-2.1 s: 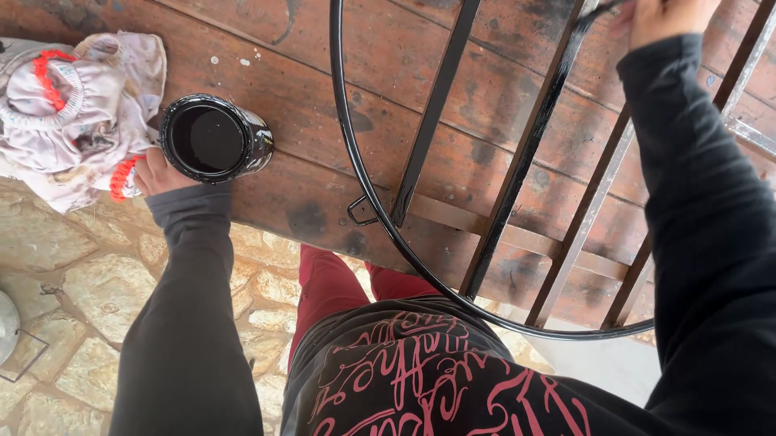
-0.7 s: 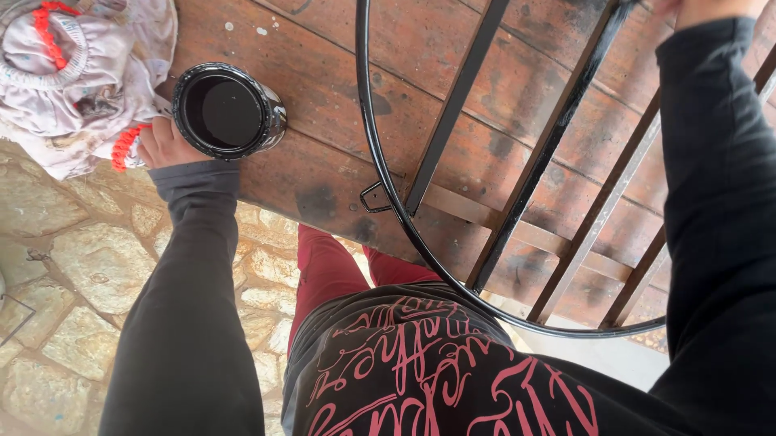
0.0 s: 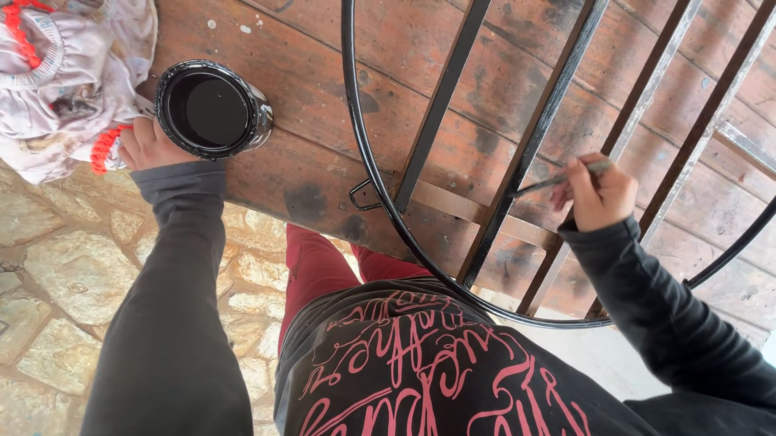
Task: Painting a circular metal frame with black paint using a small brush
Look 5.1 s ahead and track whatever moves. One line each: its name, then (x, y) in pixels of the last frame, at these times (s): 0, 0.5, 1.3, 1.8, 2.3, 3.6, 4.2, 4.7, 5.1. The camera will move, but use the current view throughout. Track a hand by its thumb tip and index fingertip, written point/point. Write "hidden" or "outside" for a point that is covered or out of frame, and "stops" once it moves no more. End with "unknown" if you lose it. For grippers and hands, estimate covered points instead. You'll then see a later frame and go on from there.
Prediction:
small paintbrush: (560, 179) (621, 9) outside (587, 134) hidden (720, 181) (523, 278) (271, 169) (251, 139)
left hand: (191, 120)/(176, 129) (189, 121)/(176, 130) (186, 121)/(174, 123) (186, 118)/(175, 132) (187, 119)/(174, 124) (180, 120)/(177, 133) (178, 127)/(176, 145) (186, 138)/(182, 154) (179, 141)/(178, 154)
right hand: (578, 157)/(565, 172) outside/(634, 18) outside (610, 112)/(588, 129) outside (760, 193)/(744, 187) (548, 303)/(535, 302) (282, 163)/(277, 164) (255, 128)/(253, 133)

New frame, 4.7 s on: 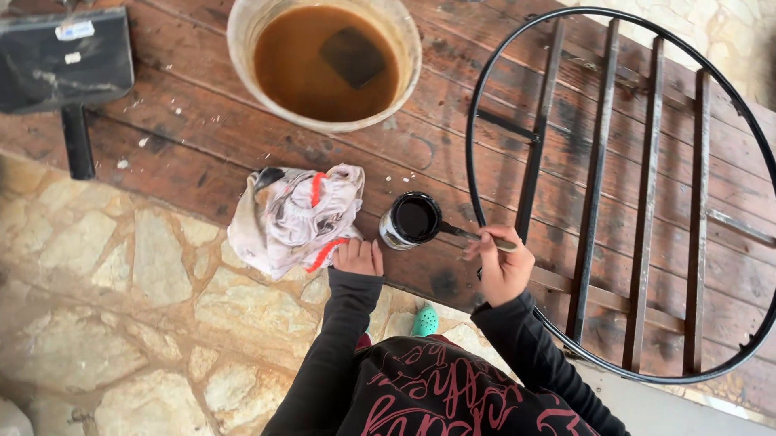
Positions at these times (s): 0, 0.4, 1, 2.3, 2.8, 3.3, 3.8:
small paintbrush: (477, 237) (454, 226) (481, 221) (706, 303) (734, 374) (676, 363) (670, 353)
left hand: (376, 242)/(368, 254) (375, 244)/(369, 253) (377, 244)/(371, 253) (367, 239)/(361, 252) (359, 251)/(353, 259) (350, 253)/(341, 256) (349, 251)/(339, 253)
right hand: (486, 233)/(480, 235) (459, 220)/(453, 224) (501, 210)/(487, 219) (735, 322)/(725, 311) (749, 369)/(739, 374) (676, 350)/(678, 358) (669, 345)/(673, 351)

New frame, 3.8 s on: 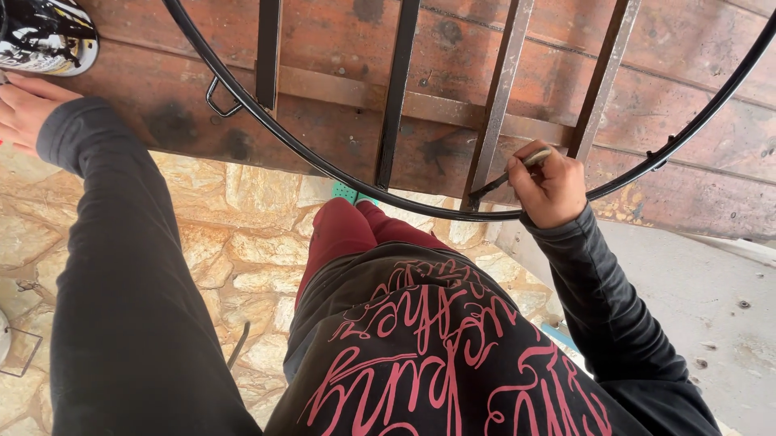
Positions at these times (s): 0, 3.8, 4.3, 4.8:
small paintbrush: (510, 173) (507, 201) (504, 183) (537, 119)
right hand: (512, 162)/(516, 170) (511, 189)/(509, 197) (503, 175)/(504, 180) (550, 114)/(543, 119)

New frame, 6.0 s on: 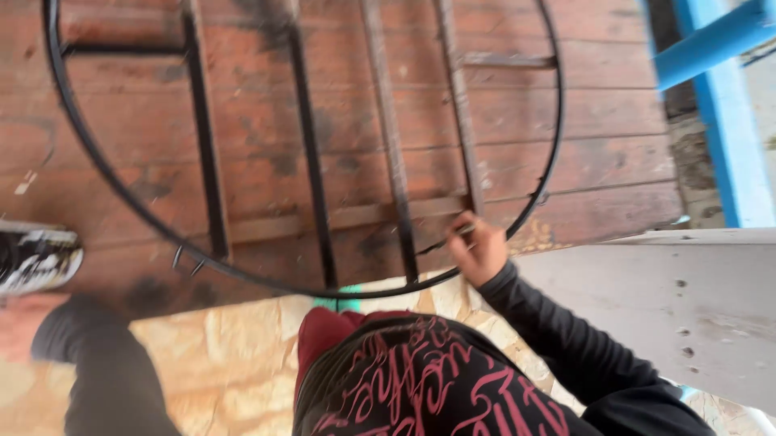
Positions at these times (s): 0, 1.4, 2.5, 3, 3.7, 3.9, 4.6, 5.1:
small paintbrush: (446, 240) (425, 186) (299, 184) outside outside outside (10, 247) (33, 234)
left hand: (9, 303)/(6, 310) (13, 304)/(31, 313) (32, 297)/(49, 306) (56, 291)/(59, 306) (23, 310)/(26, 323) (33, 310)/(36, 322) (39, 312)/(42, 324) (45, 311)/(48, 323)
right hand: (451, 233)/(453, 234) (430, 177)/(432, 183) (309, 168)/(311, 184) outside outside outside (7, 229)/(24, 238) (59, 227)/(49, 225)

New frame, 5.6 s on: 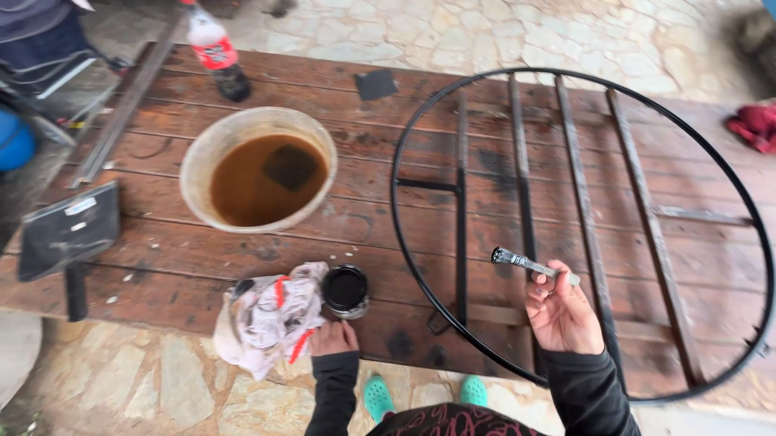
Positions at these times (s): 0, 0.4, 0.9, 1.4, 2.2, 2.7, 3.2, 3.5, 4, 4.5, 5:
small paintbrush: (533, 266) (681, 303) (663, 309) (664, 355) (657, 366) (636, 289) (676, 337) (683, 327) (693, 303) (652, 334) (634, 290)
left hand: (343, 321)/(339, 334) (334, 319)/(334, 331) (325, 322)/(325, 331) (323, 326)/(324, 332) (328, 320)/(328, 331) (332, 315)/(331, 326) (332, 323)/(333, 332) stops
right hand: (563, 279)/(554, 265) (728, 307)/(703, 295) (665, 310)/(662, 306) (664, 349)/(661, 355) (658, 362)/(655, 368) (631, 285)/(632, 285) (680, 333)/(674, 334) (688, 323)/(681, 319) (698, 300)/(694, 298) (651, 331)/(644, 332) (634, 289)/(632, 288)

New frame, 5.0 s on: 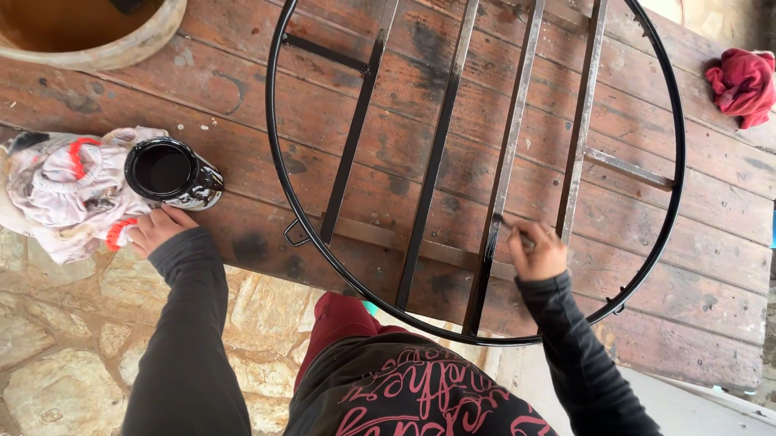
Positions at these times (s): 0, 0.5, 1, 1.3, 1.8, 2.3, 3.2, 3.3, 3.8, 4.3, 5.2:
small paintbrush: (515, 231) (519, 209) (522, 288) (529, 278) (514, 306) (505, 272) (518, 244) (520, 215) (524, 165) (322, 147) (175, 163)
left hand: (162, 207)/(163, 218) (161, 207)/(164, 219) (166, 217)/(157, 223) (219, 166)/(205, 161) (156, 210)/(155, 217) (160, 206)/(162, 216) (163, 204)/(165, 216) (163, 205)/(165, 217) (163, 198)/(169, 213) (179, 206)/(179, 218) (166, 223)/(159, 236)
right hand: (515, 231)/(515, 229) (522, 202)/(517, 207) (526, 284)/(527, 284) (528, 276)/(531, 273) (525, 292)/(525, 305) (515, 258)/(513, 262) (531, 229)/(529, 243) (535, 200)/(530, 208) (550, 152)/(538, 169) (350, 140)/(343, 149) (196, 157)/(186, 179)

